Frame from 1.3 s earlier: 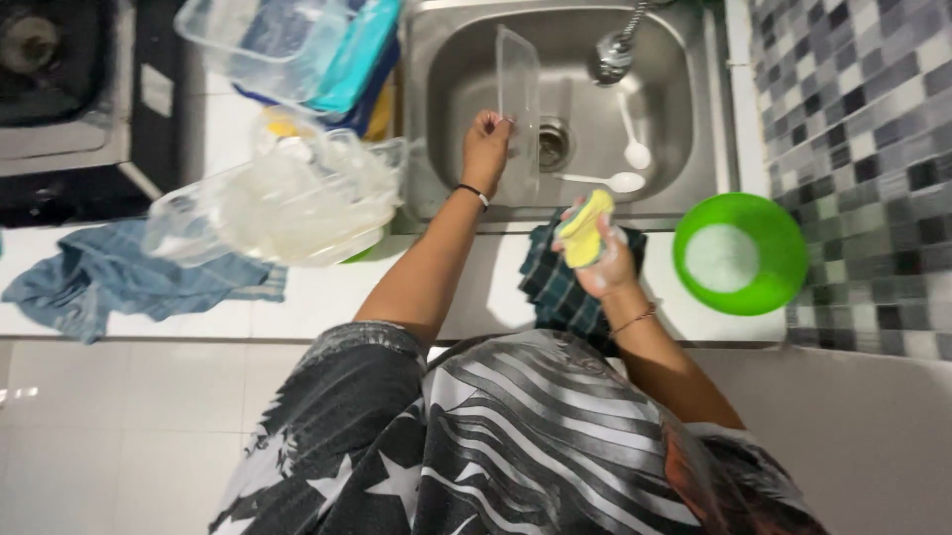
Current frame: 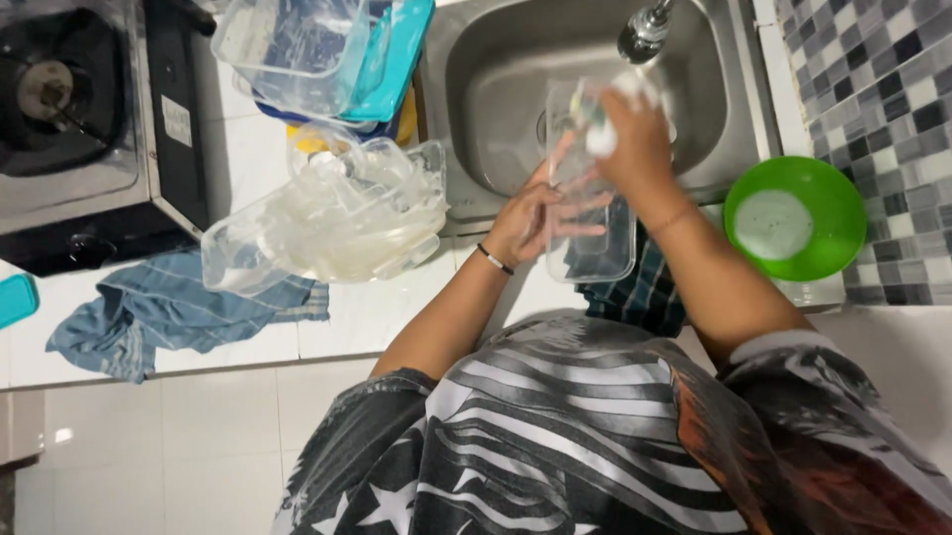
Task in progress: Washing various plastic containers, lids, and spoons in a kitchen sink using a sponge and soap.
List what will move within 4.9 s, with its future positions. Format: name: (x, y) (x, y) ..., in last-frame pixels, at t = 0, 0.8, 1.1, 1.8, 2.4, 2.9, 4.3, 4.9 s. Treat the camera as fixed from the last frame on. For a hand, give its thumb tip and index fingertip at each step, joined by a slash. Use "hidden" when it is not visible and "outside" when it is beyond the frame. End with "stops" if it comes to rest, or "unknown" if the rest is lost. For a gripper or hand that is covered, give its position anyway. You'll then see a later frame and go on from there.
clear rectangular plastic lid: (591, 181) (601, 183) (576, 182) (567, 177) (581, 178) (585, 182) (543, 140) (604, 129)
soapy yellow-green sponge: (598, 110) (591, 105) (575, 146) (558, 149) (600, 118) (589, 125) (625, 180) (774, 76)
left hand: (559, 194)/(564, 134) (570, 201)/(585, 144) (545, 193)/(554, 139) (529, 166)/(550, 151) (536, 165)/(551, 140) (547, 164)/(562, 145) (490, 134)/(499, 115) (507, 160)/(527, 123)
right hand: (576, 128)/(579, 90) (575, 139)/(564, 97) (572, 167)/(566, 135) (550, 206)/(539, 142) (565, 169)/(578, 138) (577, 149)/(567, 112) (608, 201)/(602, 179) (754, 86)/(780, 61)

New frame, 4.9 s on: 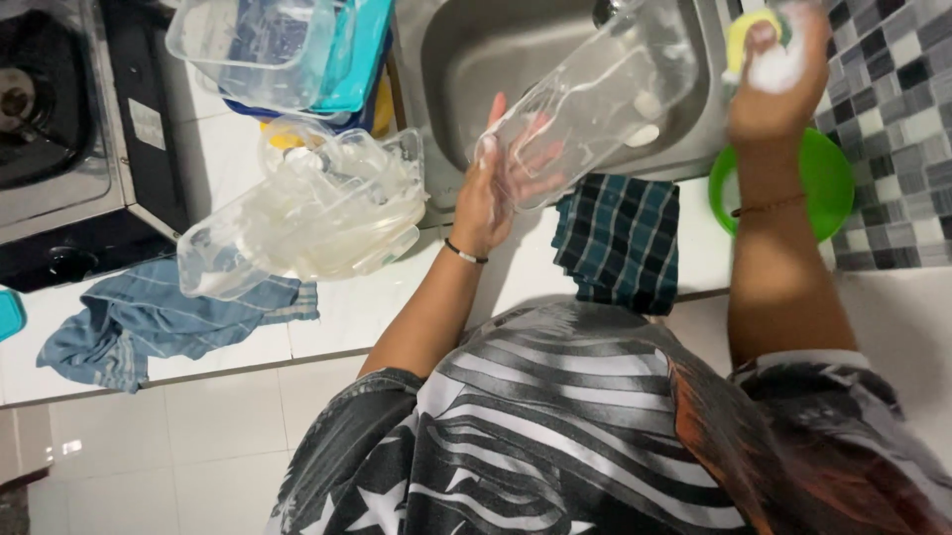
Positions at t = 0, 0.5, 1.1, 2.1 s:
clear rectangular plastic lid: (586, 104) (564, 112) (557, 120) (532, 72)
soapy yellow-green sponge: (759, 40) (540, 156) (627, 87) (538, 165)
left hand: (487, 142)/(507, 102) (467, 140)/(499, 106) (474, 155)/(498, 113) (457, 144)/(472, 103)
right hand: (738, 51)/(764, 24) (532, 199)/(517, 170) (598, 114)/(602, 78) (546, 181)/(532, 158)

